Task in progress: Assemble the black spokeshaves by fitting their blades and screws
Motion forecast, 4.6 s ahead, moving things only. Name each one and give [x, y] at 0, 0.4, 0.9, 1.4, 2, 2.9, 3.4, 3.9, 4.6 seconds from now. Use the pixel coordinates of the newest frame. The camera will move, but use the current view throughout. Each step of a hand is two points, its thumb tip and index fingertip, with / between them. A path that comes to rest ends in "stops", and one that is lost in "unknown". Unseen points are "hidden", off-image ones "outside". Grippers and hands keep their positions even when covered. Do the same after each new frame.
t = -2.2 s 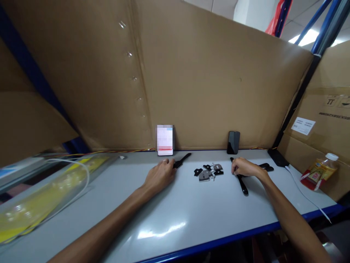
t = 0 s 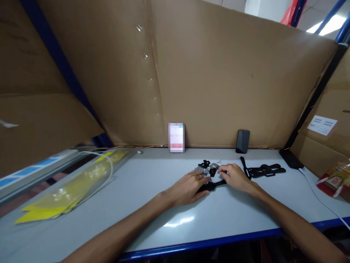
black spokeshave: [208, 187] [215, 195] [214, 195] [214, 194] [215, 197] [215, 198] [216, 197] [213, 191] [211, 190]
left hand: [208, 191]/[211, 181] [213, 203]/[216, 190] [213, 201]/[209, 191] [214, 202]/[205, 194] [214, 207]/[208, 196] [214, 209]/[206, 199] [216, 206]/[205, 198] [216, 199]/[207, 194] [215, 196]/[207, 193]
right hand: [221, 173]/[215, 175] [219, 175]/[212, 177] [224, 167]/[218, 169] [217, 189]/[211, 193] [218, 189]/[211, 197] [218, 189]/[210, 198] [216, 188]/[212, 191] [213, 186]/[221, 193] [214, 186]/[219, 189]

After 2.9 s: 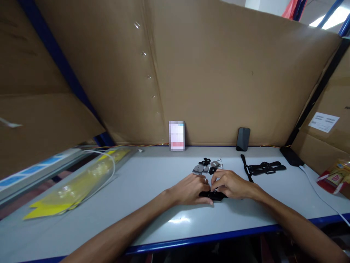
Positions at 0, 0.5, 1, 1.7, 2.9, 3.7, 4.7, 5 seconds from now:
black spokeshave: [216, 195] [217, 194] [214, 189] [212, 187] [213, 186] [215, 190] stops
left hand: [214, 206]/[207, 196] [216, 203]/[206, 195] [216, 196]/[207, 191] [216, 193]/[208, 190] [215, 192]/[207, 191] [217, 195]/[206, 193] stops
right hand: [219, 187]/[211, 195] [217, 185]/[213, 188] [214, 183]/[222, 190] [215, 183]/[219, 187] [218, 185]/[215, 183] [222, 186]/[216, 191] [222, 184]/[216, 190] [224, 182]/[221, 189]

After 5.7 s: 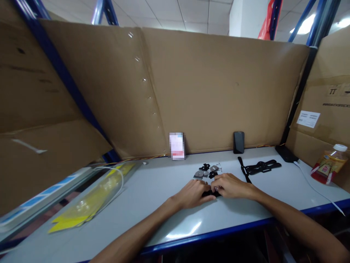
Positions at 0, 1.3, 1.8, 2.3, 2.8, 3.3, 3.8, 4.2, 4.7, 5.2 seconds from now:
square steel blade: hidden hidden hidden hidden hidden hidden hidden hidden [217, 190] [227, 169]
black cap plate: hidden hidden hidden hidden hidden hidden hidden hidden [214, 184] [227, 163]
right hand: [219, 190]/[214, 194] [216, 193]/[212, 190] [217, 191]/[212, 190] [218, 190]/[211, 190] [218, 189]/[213, 191] [222, 177]/[218, 177] [225, 175]/[219, 174] [218, 180]/[217, 181] [214, 182]/[217, 182] [227, 163]/[228, 167]

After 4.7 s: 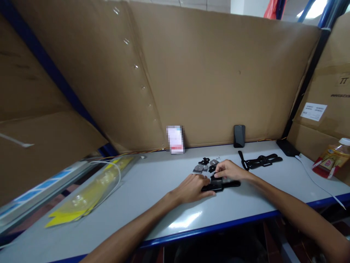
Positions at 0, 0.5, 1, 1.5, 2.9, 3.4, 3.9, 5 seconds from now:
black spokeshave: [217, 186] [216, 186] [216, 186] [209, 172] [193, 163] [194, 162] stops
square steel blade: [217, 183] [227, 162] [225, 164] [225, 164] [225, 164] [221, 167] [213, 173] [213, 174]
black cap plate: [214, 178] [227, 157] [227, 158] [230, 159] [228, 161] [225, 164] [218, 170] [220, 171]
black cap plate: [212, 169] [212, 169] [212, 169] [212, 169] [212, 169] [212, 170] [203, 176] [203, 176]
left hand: [216, 193]/[205, 190] [216, 193]/[205, 190] [215, 192]/[204, 189] [208, 177]/[198, 178] [195, 164]/[191, 166] [194, 164]/[191, 167] [193, 164]/[191, 166] [196, 170]/[200, 172]
right hand: [214, 175]/[217, 175] [228, 157]/[229, 160] [228, 157]/[228, 160] [232, 158]/[231, 159] [231, 159]/[230, 160] [227, 162]/[225, 160] [220, 168]/[217, 167] [219, 168]/[214, 173]

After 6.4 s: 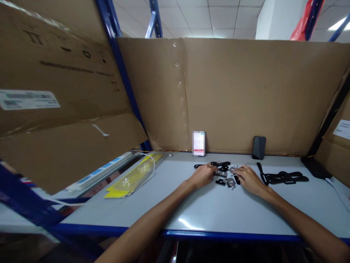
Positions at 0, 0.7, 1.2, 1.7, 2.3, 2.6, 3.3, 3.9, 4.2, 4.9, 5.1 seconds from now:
black spokeshave: [262, 176] [262, 176] [262, 176] [262, 176] [259, 179] [252, 181] [241, 186] [237, 188] [232, 194] stops
black cap plate: [220, 182] [220, 182] [220, 182] hidden hidden hidden hidden hidden [214, 179] hidden hidden
left hand: [210, 174]/[218, 173] [211, 171]/[218, 169] [207, 164]/[210, 162] [227, 187]/[234, 183] [227, 188]/[235, 185] [225, 191]/[240, 190] [218, 177]/[229, 174] [220, 179]/[225, 180] [212, 171]/[217, 173] [218, 182]/[232, 183] [220, 183]/[230, 185]
right hand: [238, 175]/[231, 175] [242, 172]/[235, 172] [248, 165]/[244, 166] [265, 166]/[266, 169] [255, 177]/[256, 177] [249, 178]/[252, 184] [250, 178]/[244, 177] [249, 187]/[242, 187] [239, 184]/[237, 186] [237, 181]/[229, 181] [239, 181]/[233, 183]

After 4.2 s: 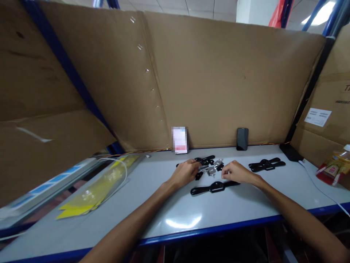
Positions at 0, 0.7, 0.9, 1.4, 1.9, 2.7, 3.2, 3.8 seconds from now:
square steel blade: [211, 172] [215, 171] [217, 173] [224, 172] [227, 175] [217, 181] [217, 185] [216, 185]
left hand: [196, 167]/[201, 168] [203, 177]/[217, 177] [204, 178]/[215, 179] [206, 176]/[212, 176] [202, 188]/[207, 187] [197, 189]/[206, 190] stops
right hand: [224, 177]/[222, 179] [222, 174]/[215, 175] [224, 174]/[218, 176] [227, 174]/[222, 170] [229, 181]/[227, 171] [219, 177]/[217, 174] [219, 182]/[216, 182] [219, 184]/[215, 183]

